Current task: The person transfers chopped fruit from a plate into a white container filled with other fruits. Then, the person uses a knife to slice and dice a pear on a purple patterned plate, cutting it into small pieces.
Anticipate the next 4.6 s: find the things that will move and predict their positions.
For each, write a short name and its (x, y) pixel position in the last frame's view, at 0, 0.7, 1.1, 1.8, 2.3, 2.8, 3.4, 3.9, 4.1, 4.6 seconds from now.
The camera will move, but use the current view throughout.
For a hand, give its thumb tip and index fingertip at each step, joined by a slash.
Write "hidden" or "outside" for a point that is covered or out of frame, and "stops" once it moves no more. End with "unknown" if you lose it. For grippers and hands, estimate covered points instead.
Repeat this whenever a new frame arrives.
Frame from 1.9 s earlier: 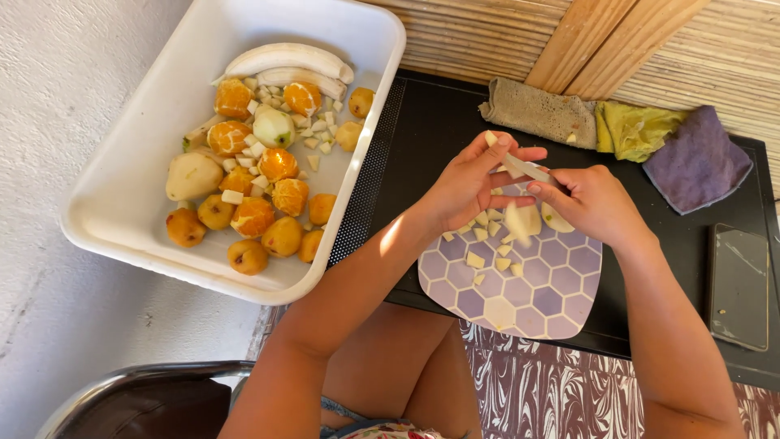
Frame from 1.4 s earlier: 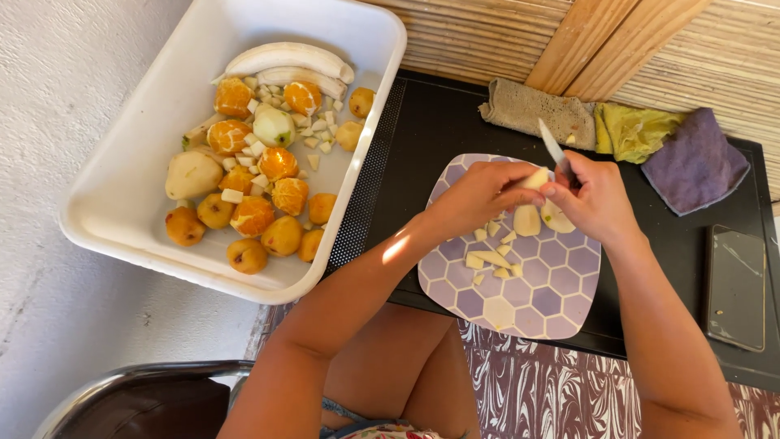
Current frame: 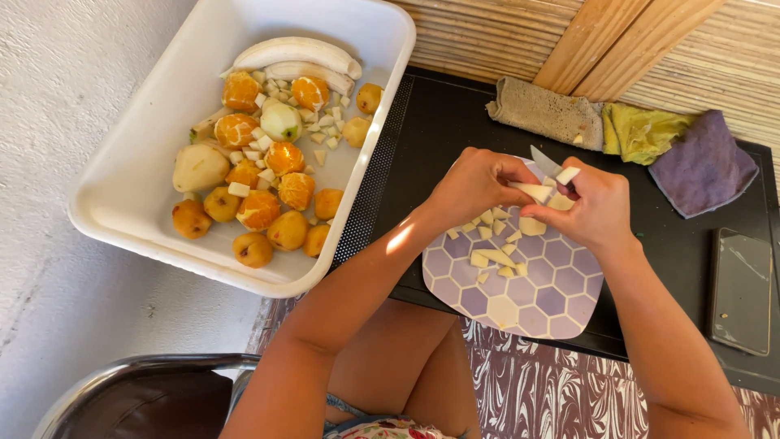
small serrated knife: (558, 176) (545, 179) (531, 186) (577, 176) (570, 181) (545, 201) (505, 213) (501, 218) (500, 221) (537, 222)
thin pear strip: (495, 257) (495, 257) (495, 257) (495, 257) (505, 259) (485, 236) (495, 229) (510, 232) (479, 234) hidden
left hand: (534, 207)/(537, 188) (534, 211)/(531, 190) (535, 204)/(537, 183) (522, 200)/(523, 186) (490, 261)/(496, 250) (482, 242)/(480, 227) (507, 225)/(504, 228) (500, 233)/(504, 236) (498, 228)/(499, 233) (490, 242)/(493, 242)
right hand: (521, 207)/(568, 197) (520, 207)/(559, 199) (523, 199)/(551, 210) (570, 188)/(583, 199) (566, 185)/(580, 197) (518, 250)/(549, 209) (500, 223)/(519, 236) (493, 239)/(516, 243) (502, 230)/(521, 247) (542, 202)/(571, 252)

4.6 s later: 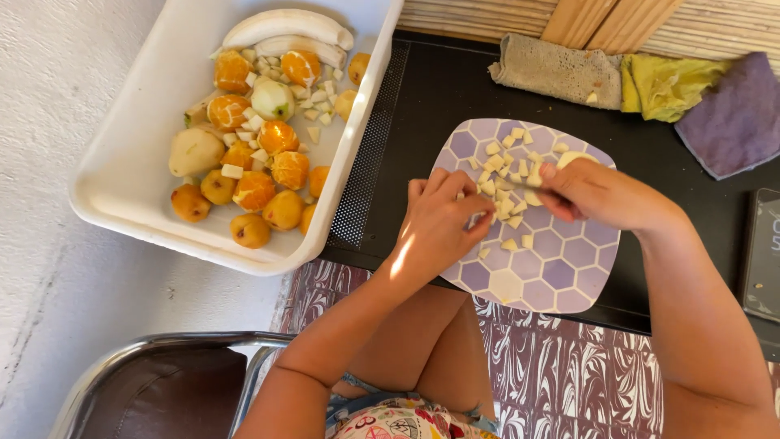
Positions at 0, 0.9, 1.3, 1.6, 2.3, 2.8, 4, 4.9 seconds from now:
small serrated knife: (536, 189) (732, 312) (751, 297) (755, 297) (755, 290) (766, 289) (571, 128) (559, 121)
peeled pear quarter: (536, 189) (536, 189) (536, 189) (536, 189) (536, 189) (536, 189) (538, 131) (550, 132)
left hand: (488, 213)/(491, 213) (472, 234)/(470, 237) (467, 230)/(467, 237) (463, 230)/(473, 234) (490, 166)/(486, 163) (502, 77)/(524, 63) (544, 154)/(545, 122) (548, 147)/(541, 118)
right hand: (540, 167)/(575, 220) (774, 330)/(670, 317) outside/(687, 308) outside/(695, 308) outside/(694, 303) outside/(699, 304) (528, 178)/(572, 152) (538, 147)/(556, 165)

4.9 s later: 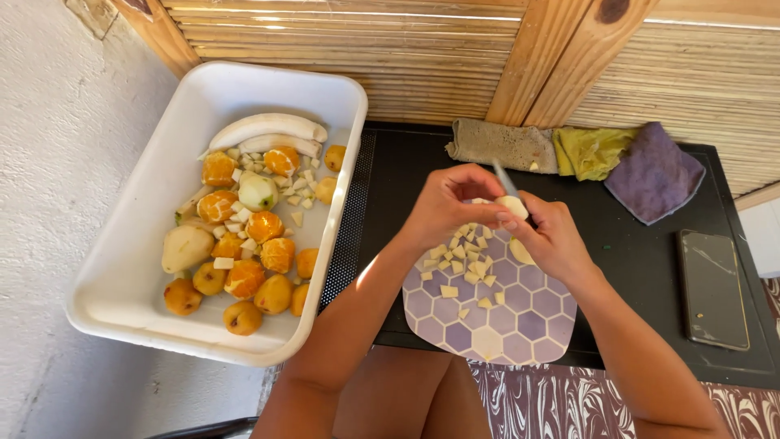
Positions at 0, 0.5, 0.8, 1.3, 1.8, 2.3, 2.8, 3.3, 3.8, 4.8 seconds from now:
small serrated knife: (514, 195) (518, 186) (524, 181) (506, 181) (513, 217) (533, 188) (517, 193) (510, 204) (503, 219) (524, 200)
peeled pear quarter: (508, 207) (501, 200) (513, 198) (507, 199) (491, 207) (497, 196) (493, 205) (489, 217) (462, 210) (502, 212)
left hand: (508, 219)/(500, 195) (512, 205)/(507, 177) (512, 209)/(494, 140) (513, 207)/(516, 170) (501, 210)/(515, 197) (503, 199)/(501, 181) (506, 215)/(501, 201) (503, 231)/(500, 216) (470, 228)/(478, 215) (503, 229)/(499, 205)
right hand: (501, 217)/(518, 230) (504, 211)/(531, 216) (512, 209)/(534, 215) (511, 211)/(522, 240) (515, 212)/(537, 240) (511, 213)/(528, 218) (513, 206)/(524, 235) (499, 223)/(524, 232) (509, 236)/(535, 235) (498, 228)/(532, 221)

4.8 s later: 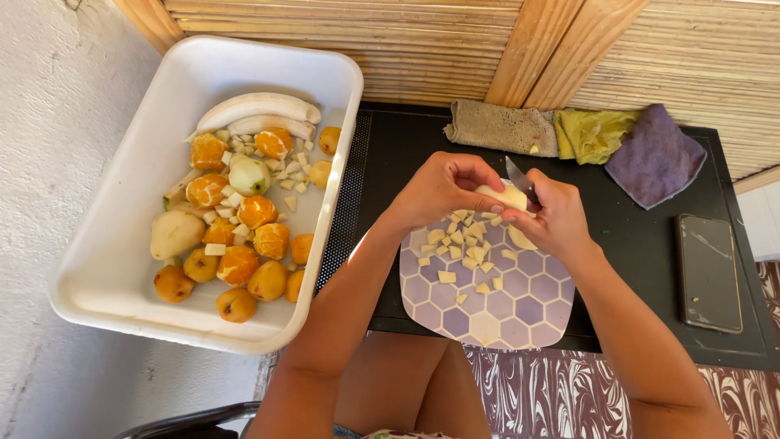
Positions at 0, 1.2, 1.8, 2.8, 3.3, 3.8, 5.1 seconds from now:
small serrated knife: (524, 184) (515, 204) (497, 204) (505, 214) (578, 154) (579, 267) (555, 268)
peeled pear quarter: (502, 196) (494, 196) (484, 197) (487, 203) hidden hidden hidden
peeled pear half: (524, 234) (524, 234) (524, 234) (524, 234) (524, 234) (528, 249) (535, 246)
left hand: (503, 214)/(500, 189) (493, 209)/(491, 187) (492, 214)/(491, 192) (484, 213)/(484, 192) (482, 196)/(497, 184) (515, 267)/(529, 238) (518, 274)/(530, 246)
right hand: (497, 213)/(532, 206) (499, 219)/(531, 222) (490, 211)/(517, 223) (512, 204)/(536, 229) (599, 161)/(581, 192) (606, 291)/(585, 260) (593, 292)/(568, 279)

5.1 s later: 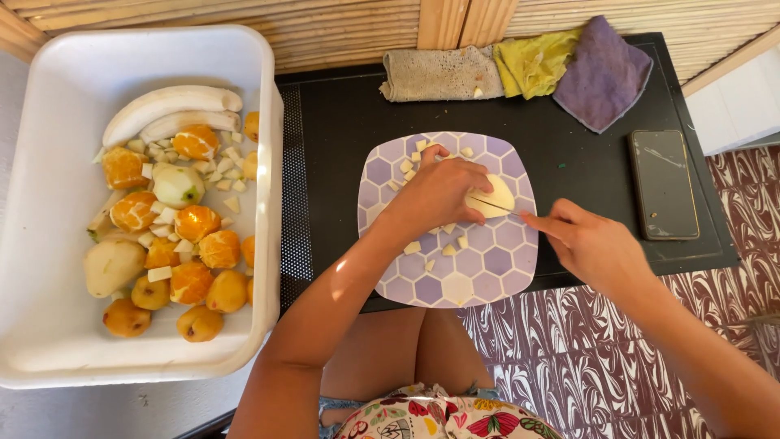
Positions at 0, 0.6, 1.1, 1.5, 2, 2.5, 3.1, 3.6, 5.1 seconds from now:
small serrated knife: (514, 213) (520, 201) (513, 205) (512, 199) (514, 204) (523, 209) (538, 215) (560, 208) (502, 193)
peeled pear half: (490, 196) (494, 202) (492, 204) (498, 198) (505, 206) (503, 210) (475, 210) (470, 213) (479, 200)
left hand: (481, 226)/(488, 195) (488, 212)/(503, 188) (482, 215)/(491, 190) (478, 202)/(478, 196) (481, 209)/(481, 204) (479, 208)/(482, 204) (451, 205)/(468, 184) (457, 213)/(461, 196) (481, 208)/(482, 188)
right hand: (554, 230)/(529, 222) (554, 212)/(524, 202) (537, 215)/(521, 207) (535, 222)/(522, 206) (529, 235)/(514, 209) (527, 232)/(510, 213) (549, 233)/(543, 223) (573, 217)/(551, 205) (524, 202)/(502, 196)

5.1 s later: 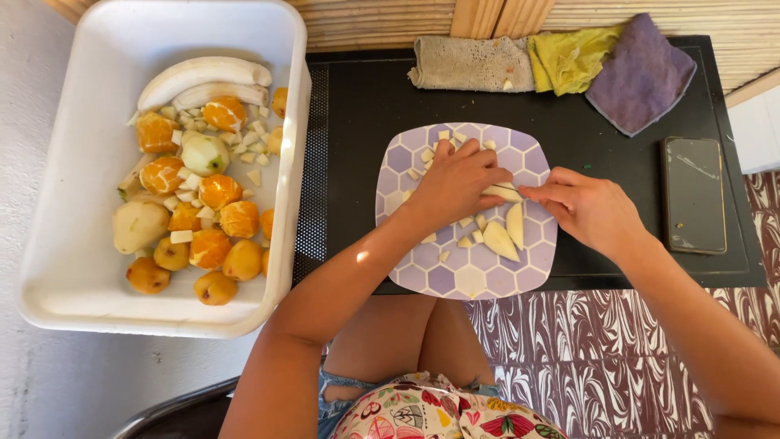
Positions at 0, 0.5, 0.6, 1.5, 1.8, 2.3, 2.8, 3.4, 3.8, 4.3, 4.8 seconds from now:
small serrated knife: (524, 190) (582, 203) (594, 194) (528, 89) (513, 137) (486, 158) (499, 149) (488, 155) (469, 176) (503, 145) (493, 161)
peeled pear half: (501, 193) (496, 193) (494, 196) (495, 182) (491, 161) (487, 165) (479, 170) (483, 170) (466, 154) (482, 171) hidden
left hand: (501, 203)/(504, 183) (490, 210)/(496, 183) (482, 207)/(487, 191) (492, 193)/(496, 186) (486, 163)/(485, 148) (485, 170)/(486, 150) (475, 172)/(474, 157) (481, 171)/(493, 145) (470, 157)/(469, 139) (473, 178)/(475, 161) (468, 167)/(477, 154)
right hand: (546, 201)/(524, 192) (600, 211)/(581, 195) (601, 202)/(584, 177) (513, 116)/(511, 120) (488, 194)/(522, 153) (475, 185)/(506, 173) (469, 189)/(513, 162) (469, 178)/(509, 166) (469, 185)/(504, 183) (476, 191)/(514, 164) (484, 175)/(518, 176)

